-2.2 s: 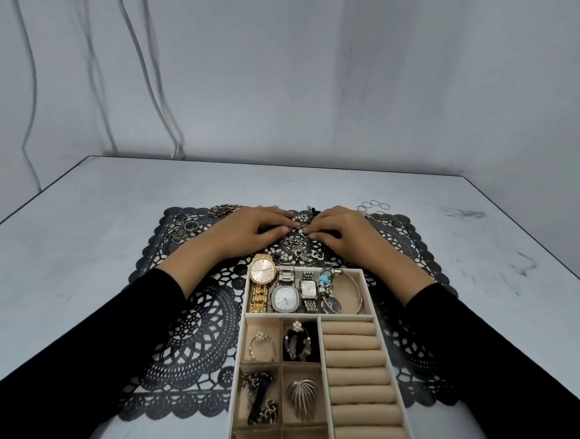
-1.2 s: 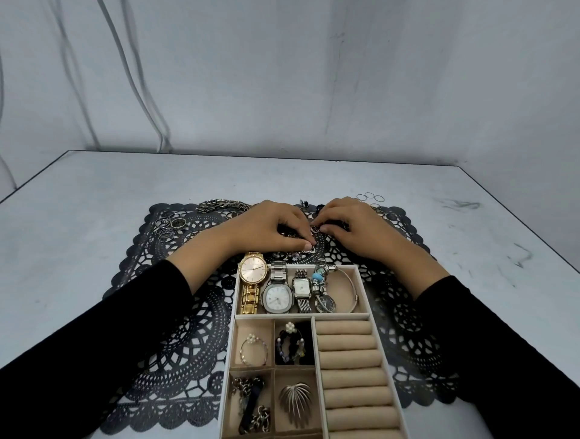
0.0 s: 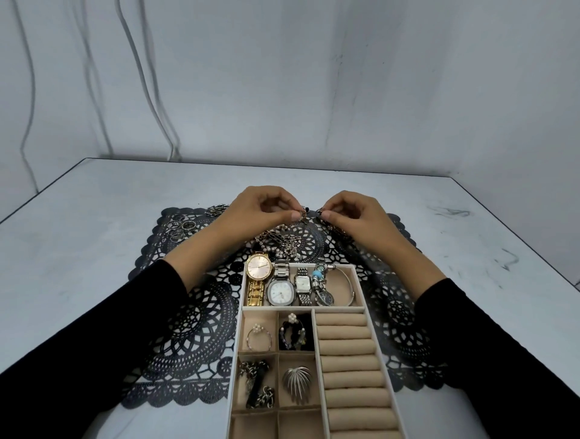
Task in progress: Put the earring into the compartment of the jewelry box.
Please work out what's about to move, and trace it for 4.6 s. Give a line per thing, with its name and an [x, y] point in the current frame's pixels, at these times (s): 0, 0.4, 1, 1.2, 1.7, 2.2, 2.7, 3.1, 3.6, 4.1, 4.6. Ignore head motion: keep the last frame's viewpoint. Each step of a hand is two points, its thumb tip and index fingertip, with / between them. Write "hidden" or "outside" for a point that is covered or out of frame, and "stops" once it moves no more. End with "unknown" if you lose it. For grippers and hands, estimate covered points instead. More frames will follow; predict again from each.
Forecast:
silver heart earring: [320, 215] [320, 209] [321, 246] [311, 277] [292, 328] [290, 330] stops
silver heart earring: [303, 218] [284, 211] [257, 257] [249, 270] [243, 277] [246, 278] [247, 280] [262, 295] [263, 326] [265, 334] [262, 337]
left hand: [299, 218]/[300, 211] [282, 209]/[280, 201] [256, 256]/[251, 242] [246, 275]/[244, 261] [241, 279]/[238, 262] [243, 280]/[239, 265] [243, 281]/[241, 266] [258, 302]/[257, 285] [266, 325]/[269, 315] [262, 339]/[274, 325] [263, 335]/[274, 319]
right hand: [322, 214]/[323, 213] [322, 214]/[323, 209] [325, 256]/[321, 244] [319, 284]/[314, 271] [298, 328]/[291, 322] [294, 324]/[285, 321] [346, 277]/[338, 262] [375, 287]/[374, 266] [372, 288]/[372, 271] stops

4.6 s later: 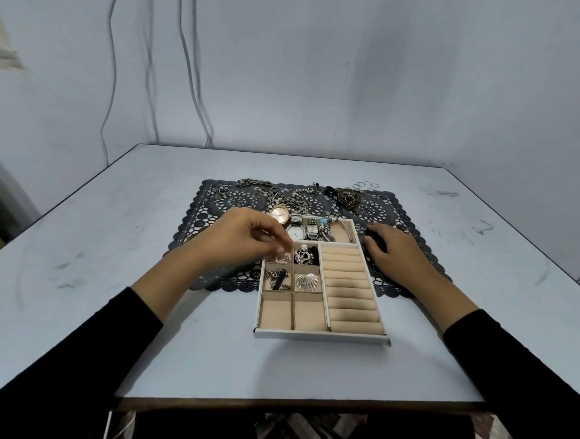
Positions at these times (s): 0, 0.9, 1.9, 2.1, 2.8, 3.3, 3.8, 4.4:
silver bow earring with black stone: [315, 186] [315, 186] [315, 186] [315, 184] [313, 180] [318, 175] [323, 169] [325, 161]
long pearl earring with black stone: hidden hidden hidden hidden [302, 190] [305, 190] [303, 194] [299, 177]
left hand: [283, 251]/[291, 242] [270, 202]/[271, 182] [298, 189]/[299, 192] [299, 189]/[295, 192] [299, 188]/[299, 189] [304, 185]/[299, 188] [301, 188]/[298, 189] [298, 159]/[300, 159]
right hand: [367, 237]/[368, 227] [346, 203]/[348, 190] [323, 189]/[315, 188] [323, 188]/[316, 187] [318, 182]/[313, 181] [323, 173]/[320, 174] [330, 165]/[326, 166] [333, 158]/[330, 157]

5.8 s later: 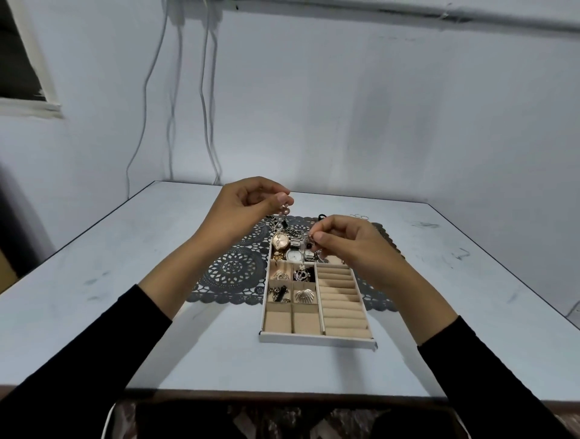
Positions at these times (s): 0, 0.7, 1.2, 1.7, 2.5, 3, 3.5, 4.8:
silver bow earring with black stone: [309, 244] [308, 311] [307, 324] stops
long pearl earring with black stone: [284, 222] [283, 226] [284, 228] [286, 230] [289, 237] [293, 262] [282, 291] [279, 321]
left hand: [285, 196]/[288, 193] [282, 200]/[284, 195] [283, 202]/[286, 197] [285, 203]/[286, 199] [290, 210]/[292, 205] [297, 231]/[299, 226] [287, 261]/[289, 255] [283, 312]/[293, 309]
right hand: [315, 237]/[310, 236] [312, 296]/[308, 300] [308, 310]/[306, 316] [309, 310]/[304, 316] [353, 251]/[347, 244] [366, 272]/[368, 261] stops

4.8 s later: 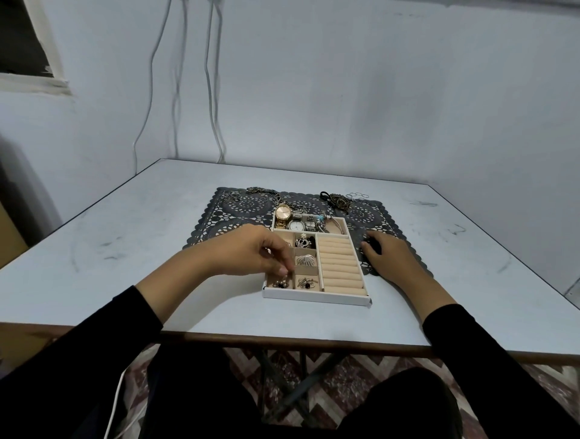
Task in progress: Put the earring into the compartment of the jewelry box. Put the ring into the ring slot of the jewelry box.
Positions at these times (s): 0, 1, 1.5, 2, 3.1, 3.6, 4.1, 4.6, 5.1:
thin metal ring: hidden hidden hidden hidden [359, 201] [356, 199] [356, 196] [359, 187] [348, 213]
thin metal ring: hidden hidden hidden hidden hidden [272, 197] [273, 192] [279, 182] [306, 201]
left hand: [285, 272]/[294, 269] [268, 214]/[263, 198] [277, 206]/[274, 191] [268, 196]/[273, 193] [274, 196]/[270, 195] [273, 196]/[268, 194] [267, 191]/[272, 192] [278, 183]/[276, 180] [302, 202]/[301, 202]
right hand: [363, 243]/[367, 234] [352, 220]/[359, 206] [348, 204]/[352, 197] [367, 202]/[363, 201] [361, 205]/[362, 202] [359, 203]/[360, 199] [360, 198]/[359, 196] [363, 194]/[363, 189] [353, 218]/[352, 212]

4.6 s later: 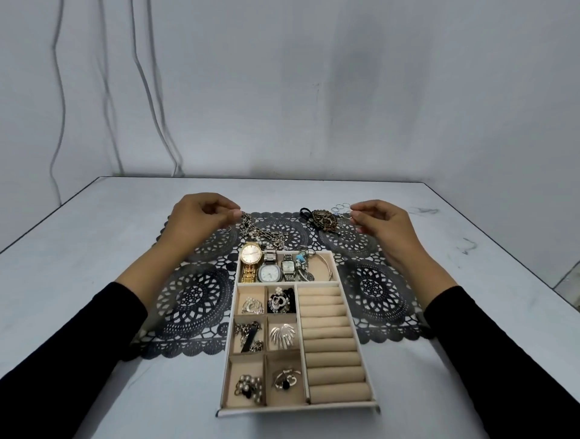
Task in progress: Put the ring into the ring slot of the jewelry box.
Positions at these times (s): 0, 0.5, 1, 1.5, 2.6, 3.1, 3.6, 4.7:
thin metal ring: [347, 210] [335, 256] [328, 290] stops
thin metal ring: [242, 212] [277, 244] [287, 257] [286, 256] [288, 259] [303, 268] [313, 285] [312, 292]
left hand: [241, 214]/[238, 209] [272, 247]/[272, 246] [284, 259]/[284, 254] [282, 259]/[283, 253] [284, 263]/[284, 256] [300, 270]/[301, 263] [312, 283]/[313, 279] [314, 290]/[319, 287]
right hand: [352, 217]/[352, 210] [343, 263]/[341, 254] [335, 290]/[329, 287] [332, 293]/[326, 291] [334, 290]/[326, 284] [354, 259]/[353, 246] [354, 267]/[354, 254] [354, 266]/[354, 254]

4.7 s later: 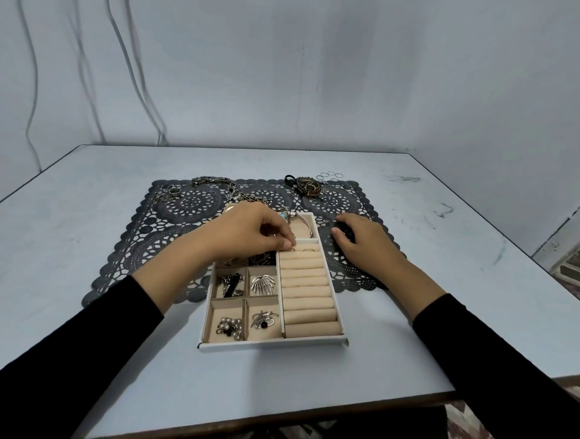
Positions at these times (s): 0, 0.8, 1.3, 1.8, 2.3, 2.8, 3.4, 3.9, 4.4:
thin silver ring: hidden hidden hidden hidden [322, 176] [322, 176] [324, 174] [323, 171] [305, 156]
thin silver ring: hidden hidden hidden hidden [331, 179] [331, 179] [332, 176] [332, 175] [327, 166]
left hand: [294, 245]/[298, 242] [291, 247]/[297, 242] [286, 194]/[292, 190] [301, 180]/[306, 172] [314, 176]/[318, 172] [319, 174]/[324, 173] [321, 176]/[323, 173] [317, 172]/[318, 171] [303, 156]/[302, 155]
right hand: [334, 227]/[335, 217] [334, 227]/[334, 218] [337, 214]/[340, 201] [334, 193]/[337, 183] [335, 179]/[334, 178] [334, 178]/[333, 178] [333, 178]/[335, 174] [333, 177]/[331, 173] [331, 169]/[327, 163]

